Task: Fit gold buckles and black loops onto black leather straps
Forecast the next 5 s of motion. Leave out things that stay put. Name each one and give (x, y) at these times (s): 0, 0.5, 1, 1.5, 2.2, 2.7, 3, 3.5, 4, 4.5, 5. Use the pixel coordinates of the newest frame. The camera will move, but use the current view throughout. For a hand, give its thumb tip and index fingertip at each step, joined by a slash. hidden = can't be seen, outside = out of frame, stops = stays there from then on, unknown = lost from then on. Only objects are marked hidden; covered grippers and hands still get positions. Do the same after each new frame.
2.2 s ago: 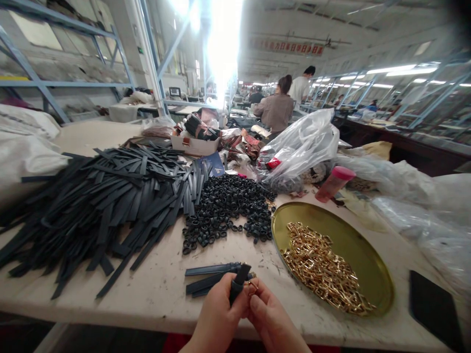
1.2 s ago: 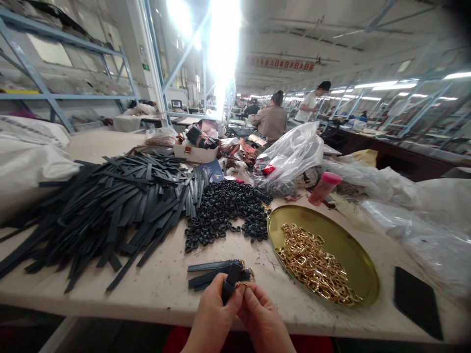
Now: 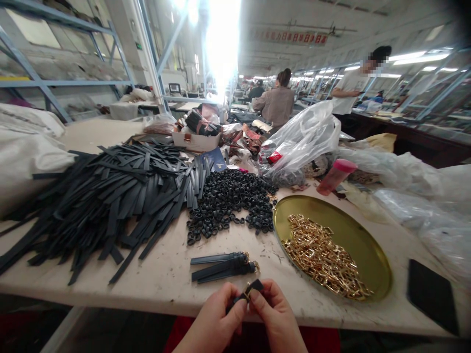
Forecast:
black leather strap: (244, 296) (247, 306) (249, 312) (249, 301) (253, 299) (256, 297) (255, 285) (254, 265) (247, 279) (245, 290) (239, 304)
gold buckle: (247, 291) (244, 305) (242, 312) (243, 300) (247, 294) (247, 295) hidden hidden hidden (248, 286) (251, 297)
small black loop: hidden hidden hidden hidden hidden hidden hidden (267, 253) (260, 274) (256, 282) (253, 302)
left hand: (247, 300)/(244, 308) (250, 309)/(243, 322) (249, 314)/(242, 329) (248, 301)/(244, 316) (251, 298)/(245, 313) (255, 297)/(257, 300) unknown
right hand: (252, 291)/(253, 295) (253, 304)/(251, 311) (253, 312)/(252, 315) (254, 299)/(255, 299) (253, 303)/(258, 305) (270, 268)/(266, 267) (272, 228)/(270, 230) (263, 258)/(266, 255) (262, 275)/(261, 279) (257, 279)/(256, 282) (259, 300)/(249, 298)

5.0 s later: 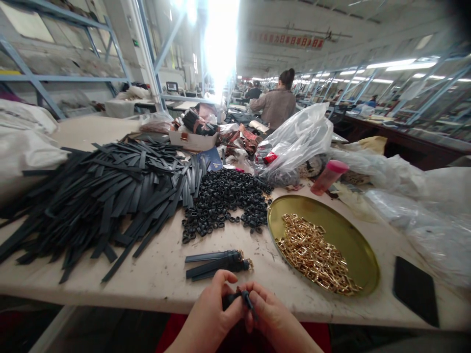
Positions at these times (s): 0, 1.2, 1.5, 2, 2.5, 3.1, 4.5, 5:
black leather strap: (232, 299) (237, 319) (237, 319) (229, 292) (212, 284) (212, 277) stops
gold buckle: (244, 292) hidden hidden hidden (251, 277) hidden hidden (250, 272)
small black loop: (245, 297) (241, 323) (241, 322) (234, 290) (238, 279) hidden hidden (238, 274)
black leather strap: hidden hidden hidden hidden hidden (219, 264) (238, 286) (244, 300)
left hand: (244, 297)/(239, 287) (239, 336)/(247, 314) (239, 332)/(248, 323) (233, 302)/(231, 305) (151, 236)/(151, 238) (214, 274)/(221, 263) (233, 285)/(233, 303) (246, 315)/(251, 326)
right hand: (250, 294)/(241, 294) (245, 320)/(244, 323) (246, 323)/(243, 326) (241, 292)/(238, 291) (242, 280)/(245, 268) (227, 240)/(225, 243) (253, 272)/(250, 268) (246, 299)/(246, 296)

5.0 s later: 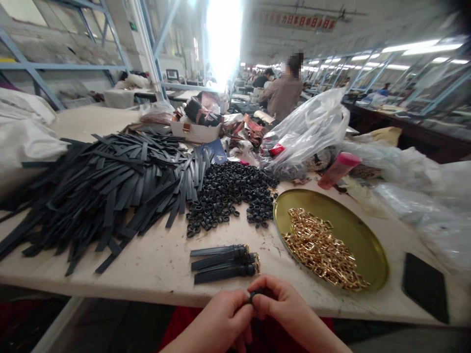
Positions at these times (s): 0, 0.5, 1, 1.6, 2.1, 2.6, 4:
black leather strap: (252, 297) hidden hidden (255, 282) (254, 286) (254, 290) (237, 265)
gold buckle: hidden hidden (288, 235) (252, 280) (246, 289) (246, 292) hidden
right hand: (254, 296)/(253, 293) (282, 247)/(281, 246) (293, 236)/(293, 242) (257, 283)/(254, 280) (259, 280)/(252, 292) (248, 304)/(250, 293) (262, 230)/(261, 231)

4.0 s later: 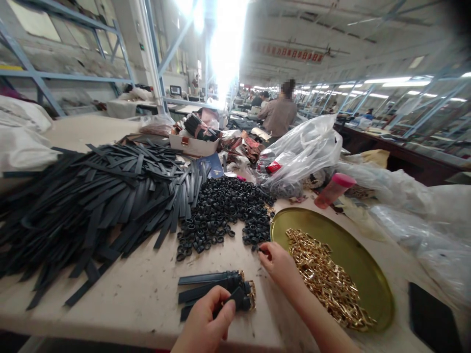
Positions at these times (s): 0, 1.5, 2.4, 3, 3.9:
black leather strap: (232, 300) (240, 340) outside outside outside
gold buckle: hidden (240, 346) outside outside outside
small black loop: (259, 251) (250, 327) outside outside outside
left hand: (236, 301)/(232, 312) (248, 350)/(255, 338) outside outside outside
right hand: (261, 255)/(259, 256) (253, 324)/(249, 316) outside outside outside

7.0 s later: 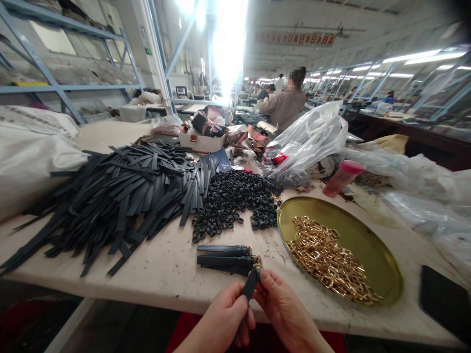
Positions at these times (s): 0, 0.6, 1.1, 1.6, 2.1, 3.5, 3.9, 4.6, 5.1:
black leather strap: (249, 287) (257, 298) (257, 284) (257, 272) (255, 284) (258, 288) (258, 297) (254, 282) (246, 264)
gold buckle: hidden hidden hidden (286, 240) (267, 271) (253, 290) (250, 300) (247, 282) hidden
left hand: (251, 295)/(256, 300) (252, 312)/(256, 322) unknown
right hand: (263, 272)/(257, 278) (259, 302)/(255, 296) (286, 253)/(283, 253) (289, 241)/(284, 245) (270, 277)/(262, 266) (259, 291)/(256, 287) (262, 295)/(254, 300) (251, 284)/(254, 290) (272, 224)/(269, 225)

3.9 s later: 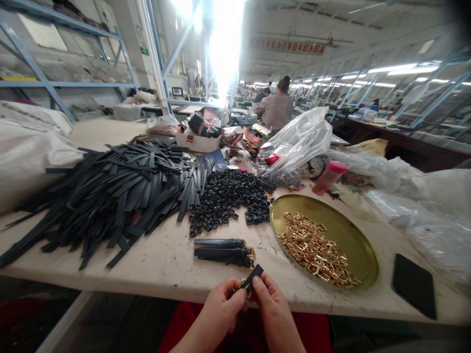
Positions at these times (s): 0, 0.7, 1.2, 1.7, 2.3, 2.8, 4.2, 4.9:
black leather strap: (250, 280) (247, 268) (240, 253) (242, 257) (241, 280) (235, 282) (242, 288) (244, 303)
gold buckle: (244, 283) (241, 269) hidden hidden hidden (240, 278) (263, 280) hidden
small black loop: hidden hidden (262, 218) (253, 252) (249, 277) (246, 277) (248, 287) (247, 306)
left hand: (247, 289)/(244, 299) (247, 276)/(235, 282) (244, 254)/(243, 262) (244, 258)/(244, 267) (248, 282)/(250, 296) (243, 281)/(245, 272) (248, 295)/(246, 291) (244, 312)/(252, 299)
right hand: (254, 278)/(247, 284) (244, 269)/(247, 275) (265, 218)/(262, 219) (257, 249)/(256, 259) (252, 274)/(247, 274) (249, 272)/(245, 277) (253, 277)/(256, 278) (252, 302)/(250, 309)

